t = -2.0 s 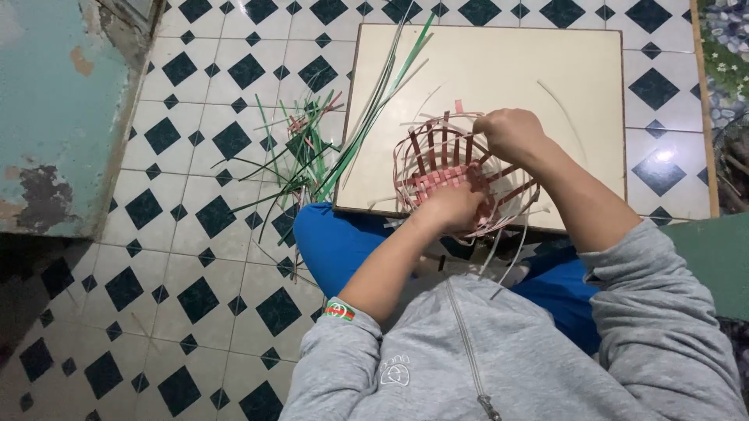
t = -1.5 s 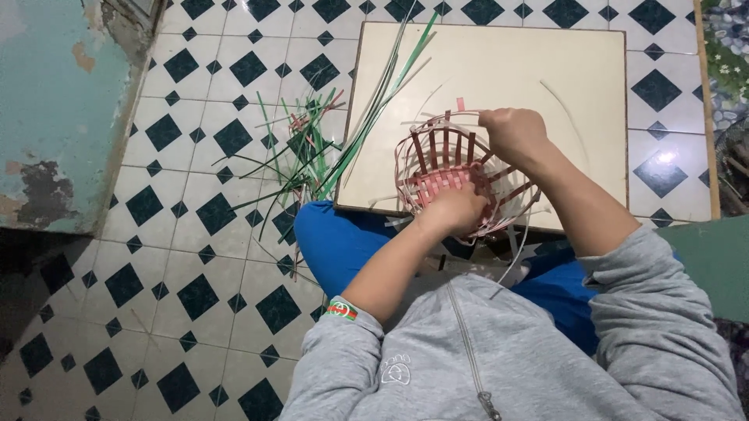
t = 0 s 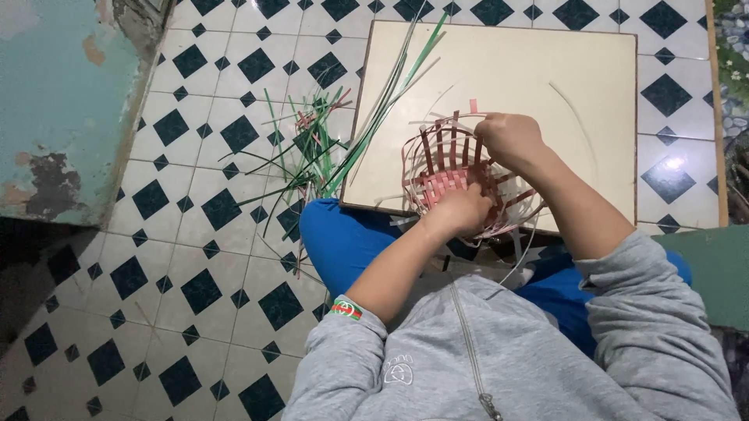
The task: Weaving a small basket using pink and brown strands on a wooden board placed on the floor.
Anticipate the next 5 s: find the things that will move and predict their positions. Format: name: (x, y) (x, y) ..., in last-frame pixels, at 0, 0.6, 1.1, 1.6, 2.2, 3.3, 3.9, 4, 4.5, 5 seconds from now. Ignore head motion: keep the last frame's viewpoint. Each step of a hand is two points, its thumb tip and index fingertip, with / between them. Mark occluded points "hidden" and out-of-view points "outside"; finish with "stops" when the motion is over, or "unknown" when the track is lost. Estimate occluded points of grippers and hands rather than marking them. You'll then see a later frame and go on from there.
pink and brown woven basket: (470, 179) (470, 178) (471, 178) (472, 178) (474, 179) (474, 180) (474, 178) (472, 174) (466, 151) (468, 150)
left hand: (479, 227)/(482, 210) (480, 224)/(482, 208) (479, 218)/(481, 211) (467, 207)/(487, 199) (483, 221)/(489, 210) (491, 226)/(496, 217) (512, 243)/(504, 221) (506, 244)/(506, 227) (528, 192)/(517, 183) (520, 216)/(511, 196)
right hand: (486, 137)/(482, 138) (488, 132)/(478, 125) (479, 150)/(467, 134) (553, 248)/(549, 232) (512, 238)/(513, 232) (512, 244)/(510, 232) (534, 220)/(530, 216) (535, 210)/(531, 206) (539, 171)/(537, 152) (525, 199)/(524, 186)

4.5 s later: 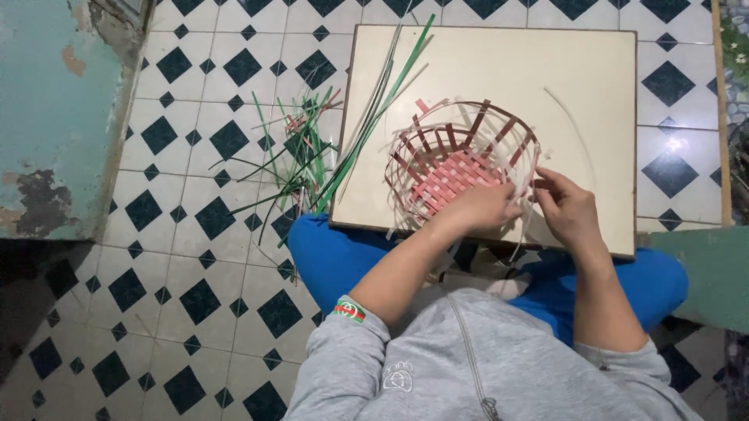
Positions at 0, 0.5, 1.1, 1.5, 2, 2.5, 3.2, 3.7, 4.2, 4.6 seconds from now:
left hand: (528, 215)/(516, 202) (520, 243)/(510, 217) (490, 244)/(504, 220) (513, 243)/(506, 216) (496, 246)/(503, 215) (481, 241)/(503, 217) (491, 229)/(503, 211) stops
right hand: (540, 190)/(537, 170) (525, 218)/(523, 205) (516, 225)/(530, 198) (532, 211)/(544, 194) (524, 209)/(540, 196) (551, 204)/(570, 195) (554, 202)/(579, 196) (546, 202)/(569, 196) (550, 203)/(574, 202) (536, 204)/(555, 206)

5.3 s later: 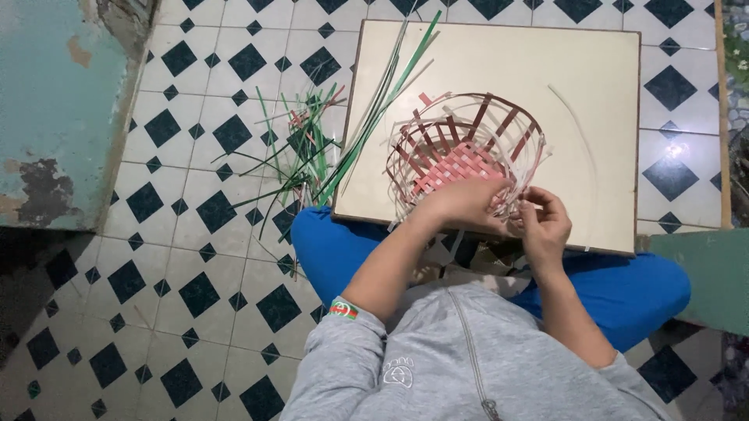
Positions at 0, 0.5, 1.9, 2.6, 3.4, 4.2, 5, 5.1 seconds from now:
pink and brown woven basket: (465, 163) (470, 167) (471, 185) (467, 183) (473, 169) (465, 173) (461, 169) (460, 169)
white weaving strand: hidden hidden (477, 109) (470, 102) (486, 77) (456, 91) (524, 125) (533, 129)
left hand: (508, 235)/(514, 190) (450, 148)/(420, 111) (423, 185)/(404, 170) (452, 100)/(441, 100) (465, 89)/(481, 87) (474, 178)/(473, 169) (465, 204)/(475, 160) (455, 187)/(478, 155)
right hand: (524, 201)/(533, 190) (510, 200)/(544, 171) (533, 139)/(529, 125) (516, 203)/(534, 165) (511, 179)/(538, 139) (487, 94)/(478, 68) (585, 57)/(578, 62) (649, 77)/(628, 80)

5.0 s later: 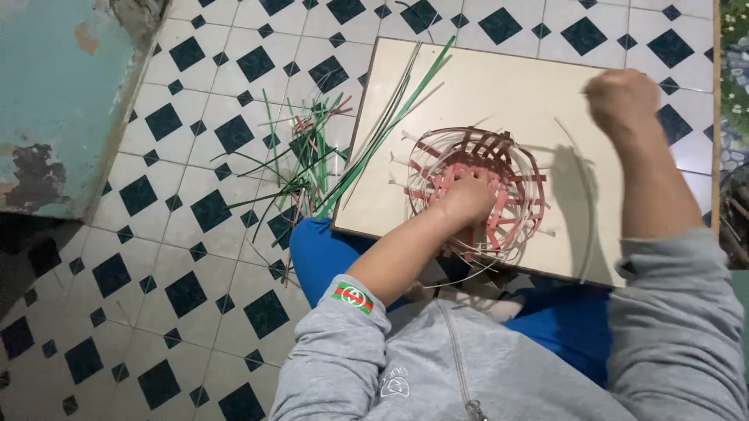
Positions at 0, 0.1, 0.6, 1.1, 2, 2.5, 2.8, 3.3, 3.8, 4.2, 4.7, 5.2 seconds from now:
white weaving strand: (540, 156) (549, 161) (597, 191) (556, 198) (562, 240) (534, 251) (544, 251) (550, 247) (562, 254) (560, 261) (547, 273) hidden
left hand: (477, 230)/(490, 186) (468, 213)/(493, 182) (488, 241)/(502, 182) (496, 213)/(495, 175) (481, 195)/(504, 171) (485, 205)/(485, 199) (481, 195)/(492, 194) (482, 198)/(496, 177) (486, 194)/(491, 175) (489, 192)/(487, 181) (489, 194)/(495, 176) (476, 232)/(481, 217)
right hand: (604, 95)/(595, 99) (665, 120)/(645, 122) (595, 260)/(592, 242) (543, 275)/(548, 247) (570, 306)/(570, 279) (569, 319)/(560, 299) (586, 316)/(575, 293) (585, 276)/(569, 253) (578, 274)/(578, 247) (563, 223)/(577, 205) (533, 254)/(536, 244) (568, 207)/(558, 201)

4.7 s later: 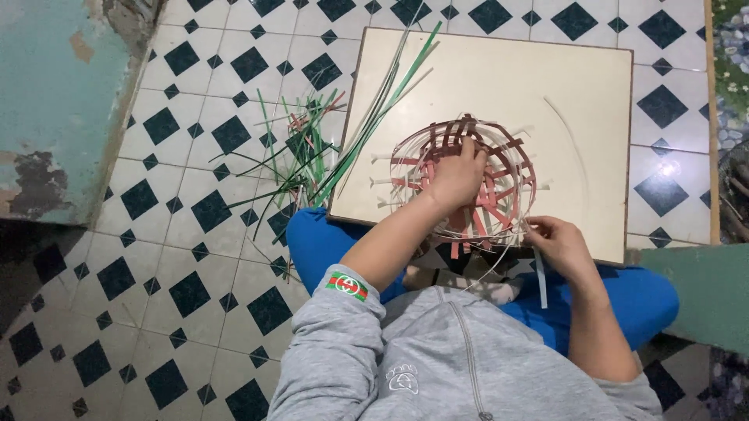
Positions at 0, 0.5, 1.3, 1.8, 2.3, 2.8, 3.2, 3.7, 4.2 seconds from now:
pink and brown woven basket: (462, 184) (463, 186) (464, 185) (465, 180) (456, 180) (477, 194) (474, 198) (466, 189) (458, 191)
left hand: (474, 176)/(479, 157) (463, 213)/(468, 200) (464, 230)/(465, 211) (414, 184)/(404, 137) (395, 193)/(384, 155) (440, 259)/(418, 235) (412, 163)/(401, 147) (411, 150)/(417, 135) (443, 212)/(442, 186)
right hand: (520, 232)/(523, 223) (553, 186)/(544, 180) (524, 181)/(529, 189) (524, 183)/(524, 187) (540, 184)/(533, 174) (534, 187)/(534, 178) (537, 176)/(532, 169) (516, 179)/(518, 172) (508, 184)/(509, 182)

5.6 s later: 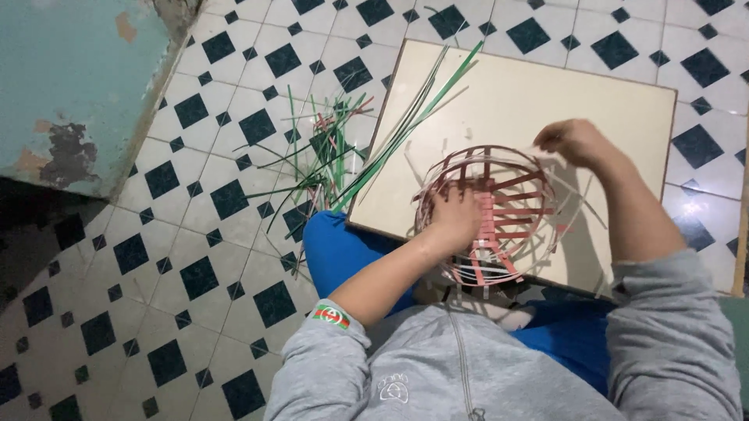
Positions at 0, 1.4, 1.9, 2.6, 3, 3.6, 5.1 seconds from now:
left hand: (477, 215)/(473, 209) (495, 241)/(487, 223) (489, 221)/(491, 220) (483, 220)/(488, 219) stops
right hand: (544, 148)/(536, 145) (490, 138)/(484, 138) (491, 160)/(480, 161) (480, 160)/(475, 155) (477, 153)/(476, 152) (456, 159)/(454, 158) (464, 157)/(463, 155)

